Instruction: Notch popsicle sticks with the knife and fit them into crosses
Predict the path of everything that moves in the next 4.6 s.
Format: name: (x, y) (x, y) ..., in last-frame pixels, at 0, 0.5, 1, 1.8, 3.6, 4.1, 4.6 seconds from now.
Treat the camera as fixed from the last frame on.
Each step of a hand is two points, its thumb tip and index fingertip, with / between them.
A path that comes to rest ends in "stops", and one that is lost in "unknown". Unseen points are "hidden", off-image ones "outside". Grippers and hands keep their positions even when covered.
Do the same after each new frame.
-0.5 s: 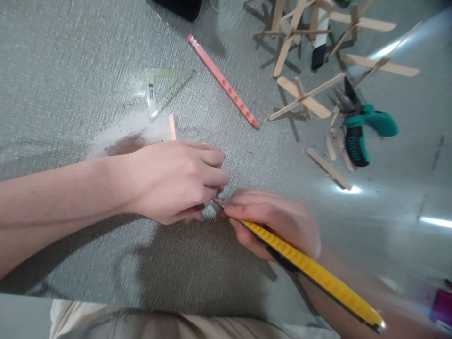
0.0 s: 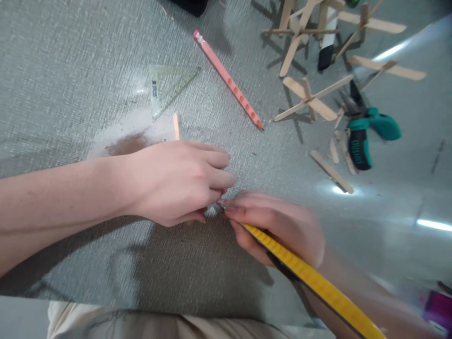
yellow utility knife: (300, 271) (327, 279) (329, 270) (308, 267) (319, 268) (319, 265) (308, 264)
wooden popsicle stick: hidden hidden (220, 193) (220, 192) (215, 202) (207, 203) (205, 207)
right hand: (234, 224)/(222, 221) (246, 227)/(240, 226) (251, 223)/(245, 212) (237, 218)/(230, 213) (241, 226)/(231, 225) (240, 229)/(231, 226) (232, 228)/(224, 227)

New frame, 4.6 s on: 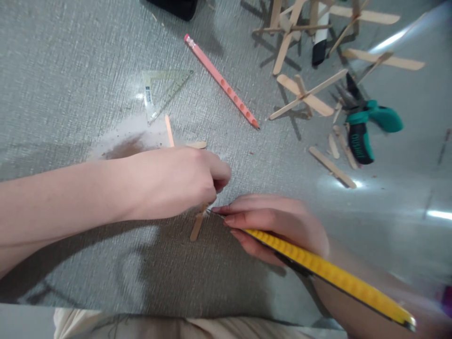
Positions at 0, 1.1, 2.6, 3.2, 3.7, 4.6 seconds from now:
yellow utility knife: (307, 264) (310, 273) (276, 275) (288, 274) (274, 273) (278, 267)
left hand: (203, 192)/(196, 207) (204, 206)/(222, 200) (206, 210)/(224, 197) stops
right hand: (231, 229)/(222, 229) (247, 229)/(237, 227) (227, 235)/(219, 231) (229, 223)/(227, 248) (230, 227)/(222, 223) (232, 228)/(221, 221)

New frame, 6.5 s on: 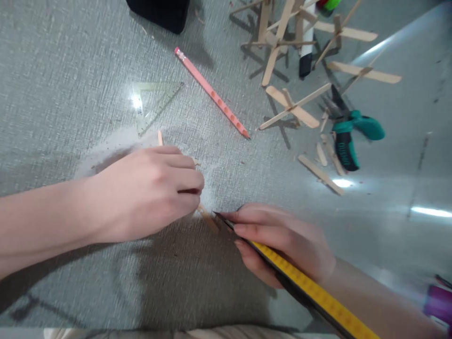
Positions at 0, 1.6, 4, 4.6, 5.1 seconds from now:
yellow utility knife: (297, 282) hidden (269, 278) stops

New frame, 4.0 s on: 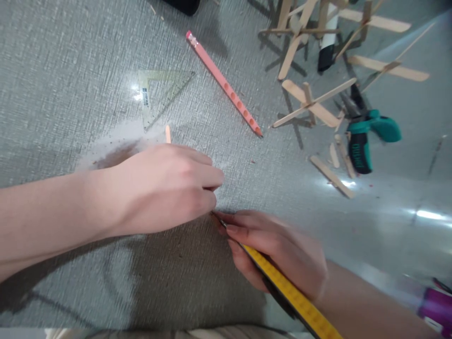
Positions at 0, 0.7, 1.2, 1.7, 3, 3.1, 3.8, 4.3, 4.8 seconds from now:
yellow utility knife: (281, 286) (280, 284) (281, 285) hidden hidden (304, 194) stops
wooden popsicle stick: (210, 213) (211, 214) (210, 215) (210, 214) (187, 293) (173, 306) hidden hidden (101, 232)
clear plastic set square: (160, 91) (160, 91) (160, 91) (160, 91) (160, 91) (160, 91) (139, 88) hidden (226, 255)
left hand: (210, 198)/(194, 206) (211, 198)/(192, 208) (211, 197)/(193, 206) (211, 199)/(194, 207) (155, 290)/(189, 285) (136, 298)/(168, 298) unknown
right hand: (236, 242)/(225, 236) (234, 244)/(220, 232) (234, 241)/(219, 243) unknown

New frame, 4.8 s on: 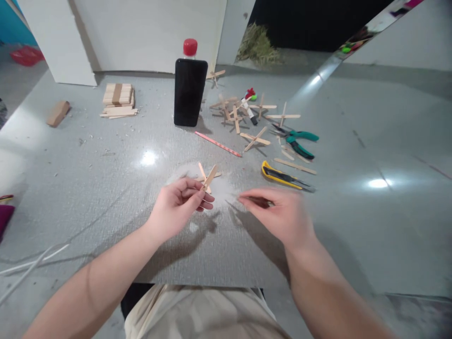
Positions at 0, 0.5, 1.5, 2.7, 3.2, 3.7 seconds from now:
wooden popsicle stick: (206, 186) (212, 191) (224, 206) stops
clear plastic set square: (251, 204) (275, 202) (269, 224) (266, 241) (263, 240) (253, 249)
left hand: (206, 192)/(203, 193) (215, 197)/(210, 198) (225, 213)/(222, 215) (225, 218)/(223, 221) stops
right hand: (241, 199)/(240, 200) (258, 206)/(257, 210) (237, 213)/(240, 203) (240, 222)/(235, 206) (237, 225)/(236, 210) (232, 224)/(228, 213)

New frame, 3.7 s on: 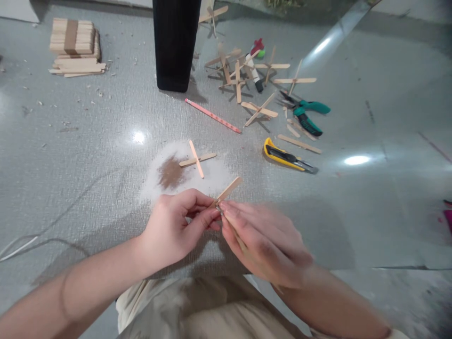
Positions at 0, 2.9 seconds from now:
clear plastic set square: (251, 252) (266, 266)
right hand: (225, 219)/(222, 210) (230, 224)/(232, 220)

